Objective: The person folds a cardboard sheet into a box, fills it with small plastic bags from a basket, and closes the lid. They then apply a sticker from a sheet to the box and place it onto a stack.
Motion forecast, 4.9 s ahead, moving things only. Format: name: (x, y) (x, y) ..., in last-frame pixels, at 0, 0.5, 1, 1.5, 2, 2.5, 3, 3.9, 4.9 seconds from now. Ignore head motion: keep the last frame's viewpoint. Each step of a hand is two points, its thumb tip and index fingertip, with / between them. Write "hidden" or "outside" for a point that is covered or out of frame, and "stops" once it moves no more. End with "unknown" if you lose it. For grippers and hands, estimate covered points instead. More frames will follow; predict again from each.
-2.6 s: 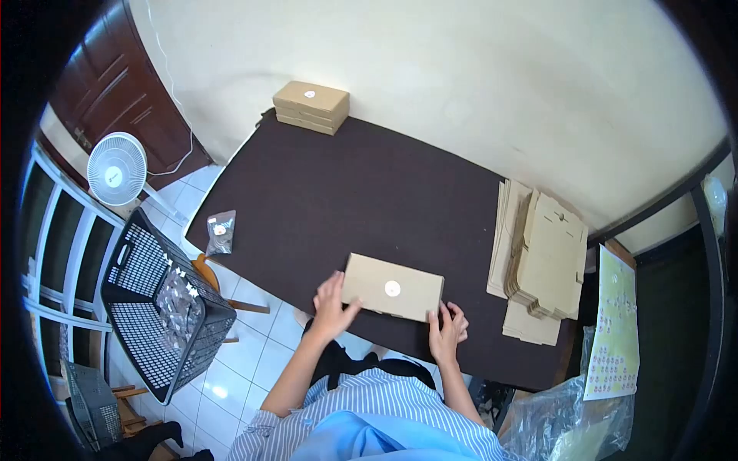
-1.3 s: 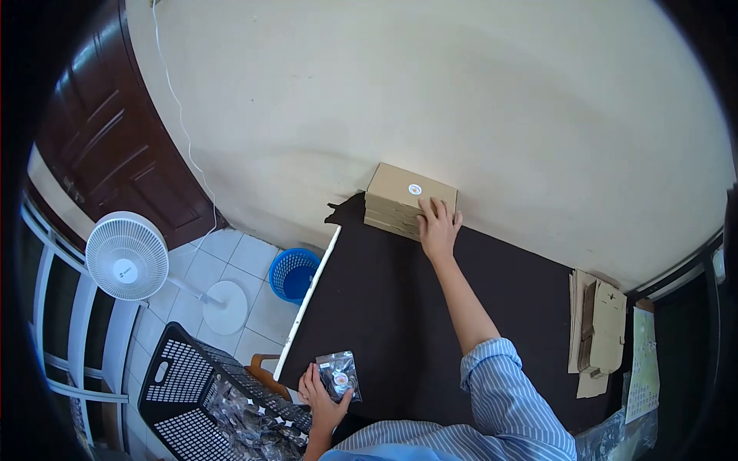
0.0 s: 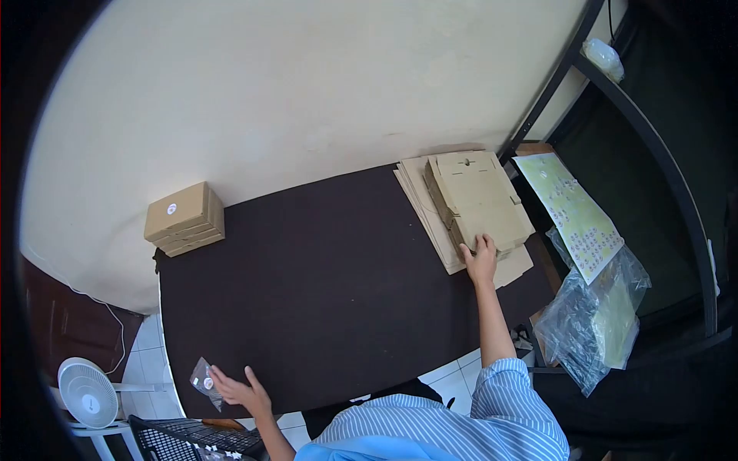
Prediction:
foldable cardboard box sheet: (483, 201) (487, 199) (475, 195) (448, 219) (383, 335) (362, 327) stops
left hand: (244, 369)/(211, 368) (307, 367)/(272, 360) (317, 364)/(292, 352) (310, 358)/(299, 346) (332, 355)/(322, 335) (326, 356)/(302, 339) (346, 368)/(319, 350) (323, 351)/(292, 330) (308, 321)/(286, 308)
right hand: (463, 245)/(478, 236) (474, 238)/(478, 238) (481, 236)/(486, 241) (484, 266)/(488, 273) (435, 287)/(428, 284) (403, 295)/(406, 271) (405, 340)/(408, 316) (407, 313)/(415, 281) (397, 283)/(403, 261)

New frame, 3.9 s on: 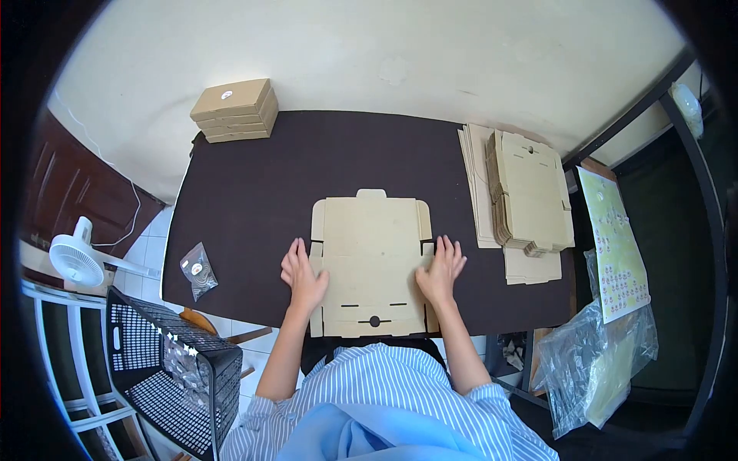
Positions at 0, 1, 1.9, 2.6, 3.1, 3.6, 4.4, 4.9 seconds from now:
foldable cardboard box sheet: (371, 266) (371, 264) (371, 263) (371, 261) (372, 259) (371, 257) (372, 262) (373, 283)
left hand: (323, 275)/(300, 241) (320, 238)/(303, 218) (328, 242)/(327, 224) (341, 313)/(337, 294) (340, 319)/(336, 307) (342, 294)/(334, 282) (322, 249)/(306, 218) (322, 268)/(319, 259)
right hand: (423, 269)/(442, 240) (424, 234)/(438, 214) (376, 225)/(374, 202) (408, 311)/(410, 294) (410, 312)/(413, 300) (406, 291)/(412, 278) (421, 236)/(428, 225) (427, 260)/(424, 252)

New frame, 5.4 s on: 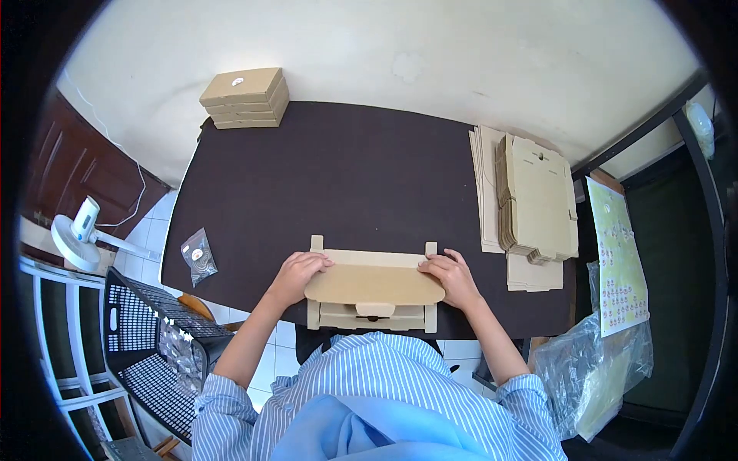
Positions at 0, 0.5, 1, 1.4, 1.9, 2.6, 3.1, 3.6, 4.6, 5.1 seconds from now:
foldable cardboard box sheet: (375, 285) (373, 274) (374, 261) (375, 256) (375, 258) (375, 252) (375, 255) (374, 249) (373, 247) (344, 241)
left hand: (320, 274)/(325, 268) (325, 248)/(330, 239) (326, 239)/(324, 231) (301, 240)/(300, 215) (310, 318)/(316, 308) (322, 299)/(320, 294) (322, 309)/(331, 298) (328, 313)/(332, 302) (345, 305)/(346, 297) (311, 296)/(313, 289)
right hand: (430, 280)/(423, 268) (427, 251)/(422, 240) (422, 242)/(421, 228) (439, 245)/(442, 227) (436, 307)/(447, 301) (440, 299)/(435, 294) (435, 294)/(433, 289) (425, 307)/(424, 291) (414, 300)/(416, 292) (382, 297)/(381, 291)

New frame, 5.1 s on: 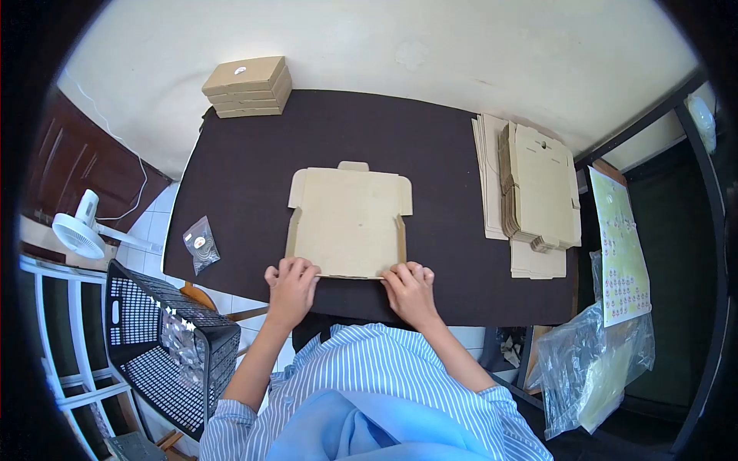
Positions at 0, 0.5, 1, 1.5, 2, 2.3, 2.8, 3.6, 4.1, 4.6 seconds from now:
foldable cardboard box sheet: (348, 226) (285, 213) (284, 219) stops
small clear bag of dark items: (201, 244) (201, 244) (201, 244) (199, 240) (264, 233) (266, 241) (254, 240) stops
left hand: (315, 281)/(317, 274) (252, 270)/(252, 262) (250, 279)/(244, 256) (206, 252)/(188, 233) (242, 262)/(210, 227) (238, 276)/(214, 249) (238, 275)/(232, 255) (180, 361)/(171, 363) (204, 360)/(188, 362) (191, 358)/(186, 360)
right hand: (386, 282)/(385, 275) (317, 267)/(316, 260) (312, 277)/(311, 269) (292, 283)/(295, 260) (258, 241)/(276, 219) (259, 249)/(278, 226) (250, 248)/(259, 220) (249, 271)/(253, 236) (216, 315)/(205, 300) (195, 335)/(186, 322)

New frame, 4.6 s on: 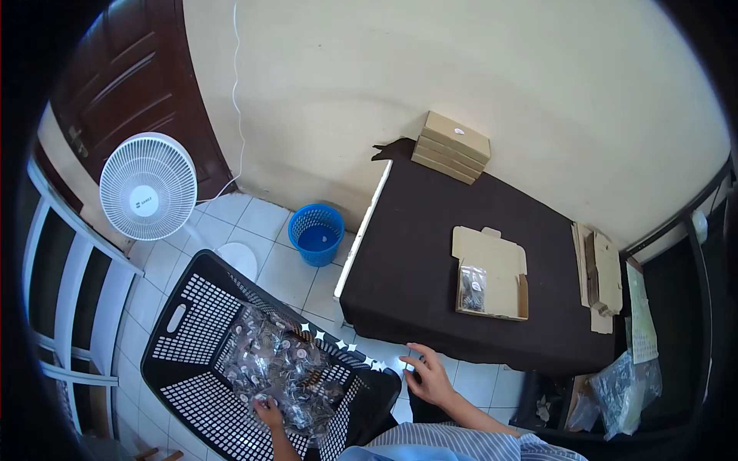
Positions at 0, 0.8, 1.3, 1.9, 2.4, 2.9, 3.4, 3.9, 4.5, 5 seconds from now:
small clear bag of dark items: (264, 399) (485, 324) (493, 290) stops
small clear bag of dark items: hidden hidden hidden hidden hidden hidden (284, 429) (404, 397) (522, 313) (523, 290)
left hand: (272, 398)/(260, 398) (486, 428)/(477, 406) unknown
right hand: (406, 374)/(403, 359) (498, 329)/(493, 328) (503, 290)/(507, 282) (479, 391)/(483, 380) (434, 452)/(434, 445) (430, 457)/(431, 450) (429, 433)/(427, 426) (432, 401)/(422, 389) (528, 303)/(523, 297) (533, 275)/(525, 272)

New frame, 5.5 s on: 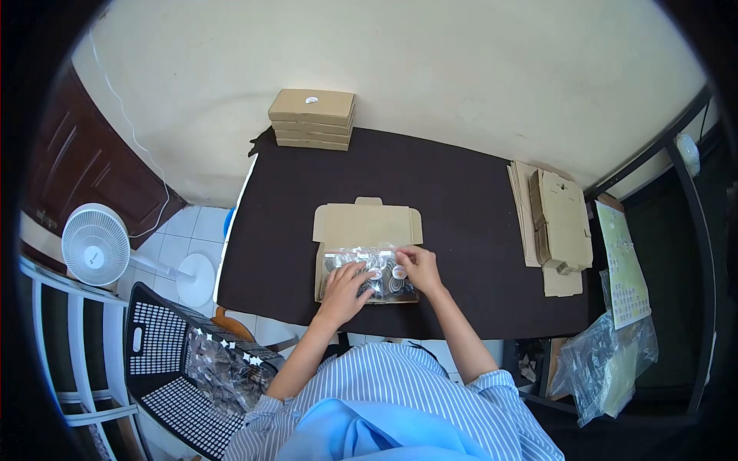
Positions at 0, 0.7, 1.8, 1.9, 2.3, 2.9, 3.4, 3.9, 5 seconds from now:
foldable cardboard box sheet: (368, 249) (368, 249) (367, 251) (368, 252) (368, 251) (368, 252) (369, 258) (369, 272) (369, 280)
left hand: (370, 292)/(371, 275) (372, 292)/(368, 263) (341, 255)/(323, 241) (341, 256)/(323, 239) (328, 249)/(313, 233) (318, 231)/(314, 228) (320, 245)/(318, 237) (322, 264)/(321, 250) (342, 294)/(316, 256)
right hand: (399, 253)/(399, 248) (386, 286)/(391, 263) (415, 250)/(417, 248) (414, 251)/(416, 249) (414, 248)/(416, 247) (415, 244)/(417, 234) (420, 250)/(424, 250) (420, 264)/(424, 248) (408, 289)/(417, 271)

